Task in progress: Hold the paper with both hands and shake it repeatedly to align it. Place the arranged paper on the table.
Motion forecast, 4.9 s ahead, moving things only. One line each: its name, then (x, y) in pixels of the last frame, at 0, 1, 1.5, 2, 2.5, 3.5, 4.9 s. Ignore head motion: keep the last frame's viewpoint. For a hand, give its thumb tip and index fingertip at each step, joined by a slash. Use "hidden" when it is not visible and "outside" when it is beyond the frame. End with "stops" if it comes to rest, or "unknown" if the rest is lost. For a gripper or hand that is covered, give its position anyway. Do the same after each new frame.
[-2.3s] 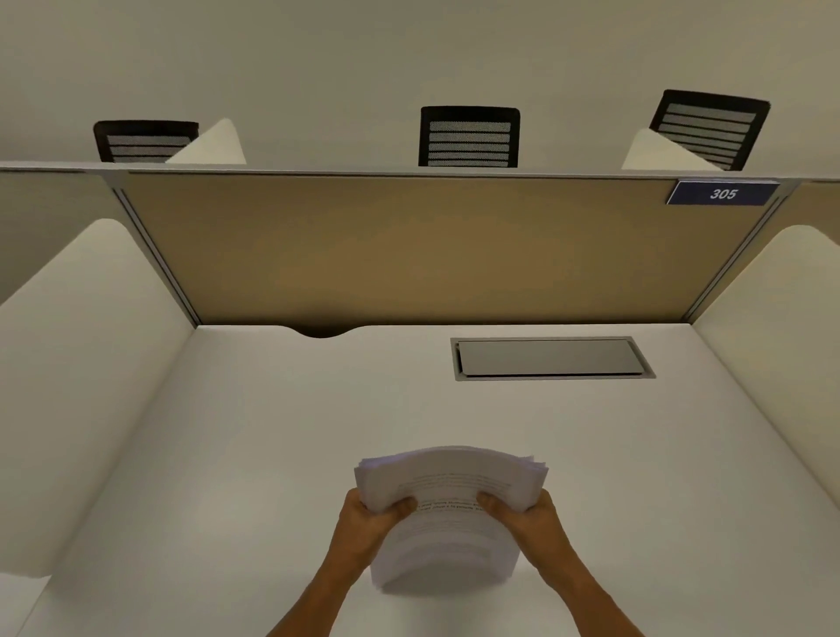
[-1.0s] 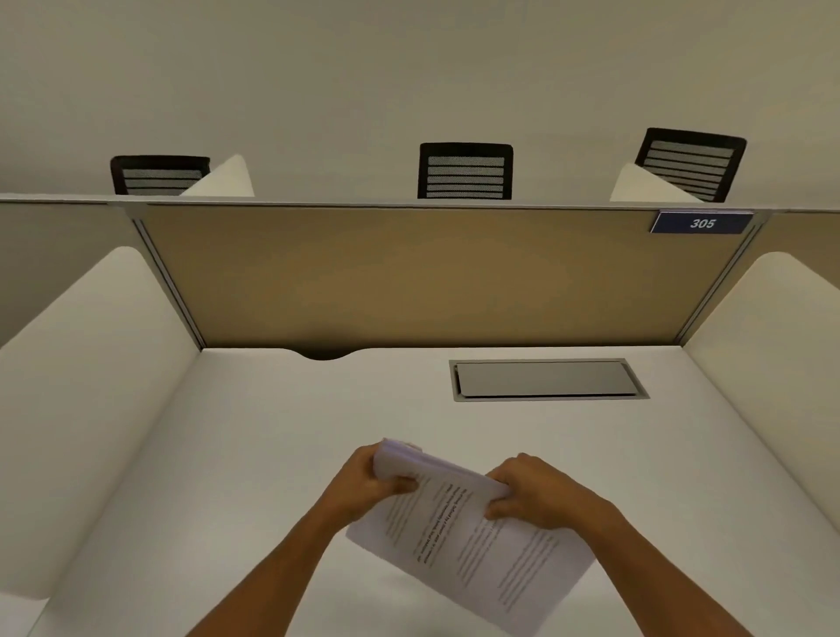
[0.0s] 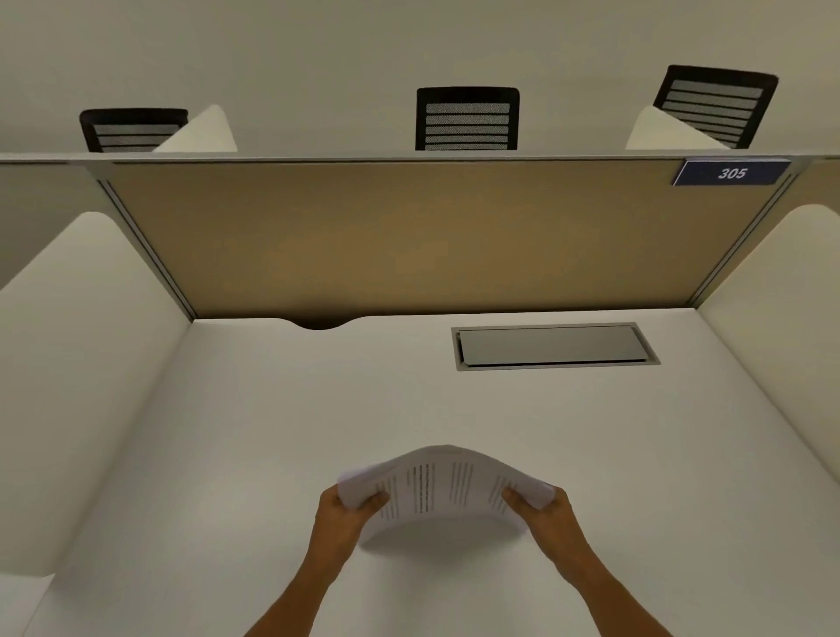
stack of printed white paper: (446, 489) (447, 490) (447, 495) (446, 505) (437, 462) (439, 468) (451, 460)
left hand: (387, 497)/(379, 477) (381, 491)/(377, 477) (361, 468)/(375, 477) (371, 479)/(378, 484) (377, 482)/(358, 457) (385, 463)/(359, 464) (390, 465)/(386, 450)
right hand: (505, 493)/(503, 483) (512, 489)/(509, 481) (527, 465)/(512, 486) (508, 482)/(504, 485) (498, 475)/(509, 456) (486, 463)/(501, 468) (507, 476)/(510, 462)

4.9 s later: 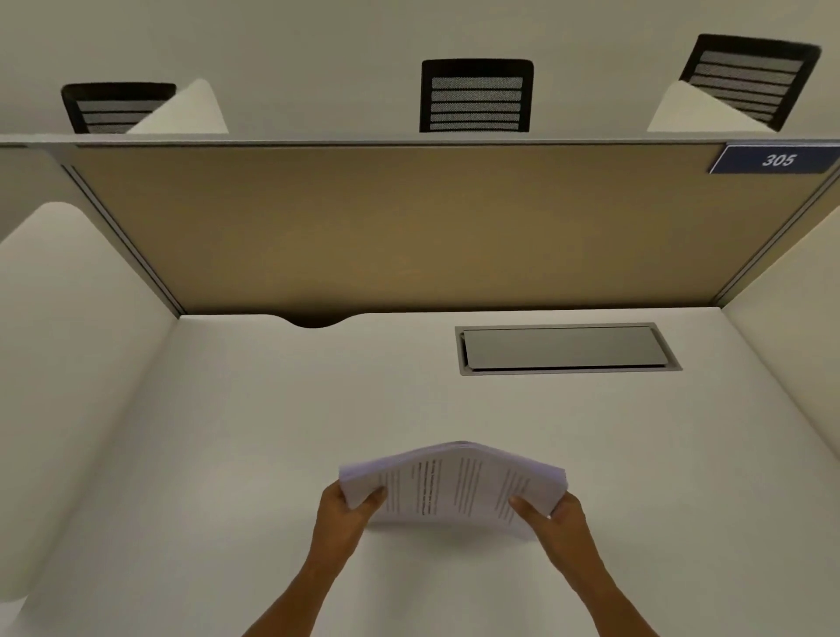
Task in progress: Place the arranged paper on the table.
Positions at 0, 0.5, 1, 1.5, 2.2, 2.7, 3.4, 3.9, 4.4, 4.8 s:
stack of printed white paper: (451, 486) (452, 479) (450, 488) (450, 486) (447, 530) (441, 494) (434, 502) (426, 485) (376, 496) (287, 482)
left hand: (385, 490)/(380, 475) (387, 489)/(381, 476) (381, 502)/(380, 486) (378, 501)/(376, 489) (438, 469)/(433, 424) (401, 457)/(403, 442) (381, 487)/(389, 478) (373, 493)/(383, 476) (324, 490)/(323, 478) (225, 482)/(226, 480)
right hand: (513, 503)/(518, 487) (515, 489)/(517, 483) (511, 502)/(514, 492) (512, 506)/(517, 514) (504, 502)/(506, 486) (519, 464)/(507, 447) (479, 498)/(471, 512) (474, 501)/(464, 500) (432, 483)/(431, 488) (353, 462)/(352, 478)

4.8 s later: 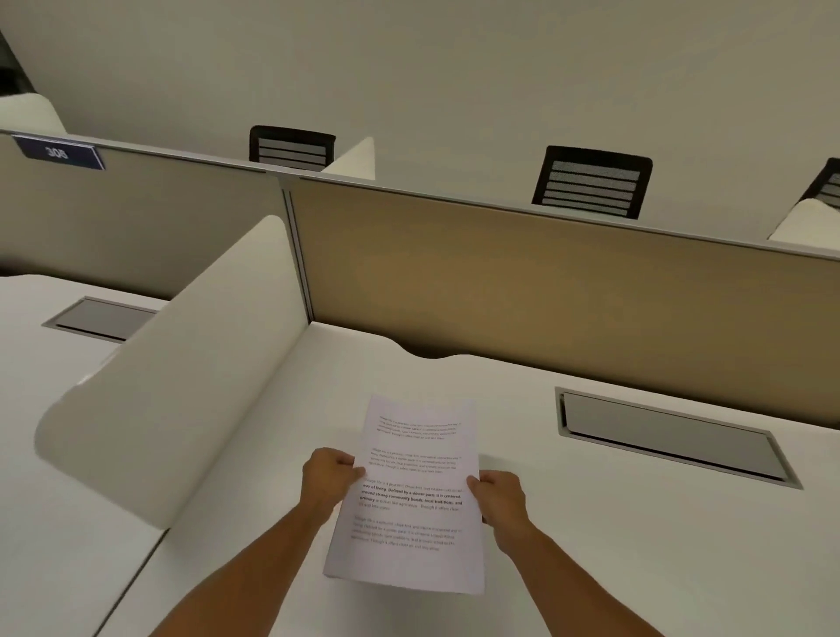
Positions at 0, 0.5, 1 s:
stack of printed white paper: (412, 490) (342, 416) (329, 397)
left hand: (360, 474)/(359, 473) (302, 405)/(301, 402) (294, 386)/(290, 381)
right hand: (472, 488)/(471, 503) (387, 413)/(382, 414) (366, 396)/(367, 398)

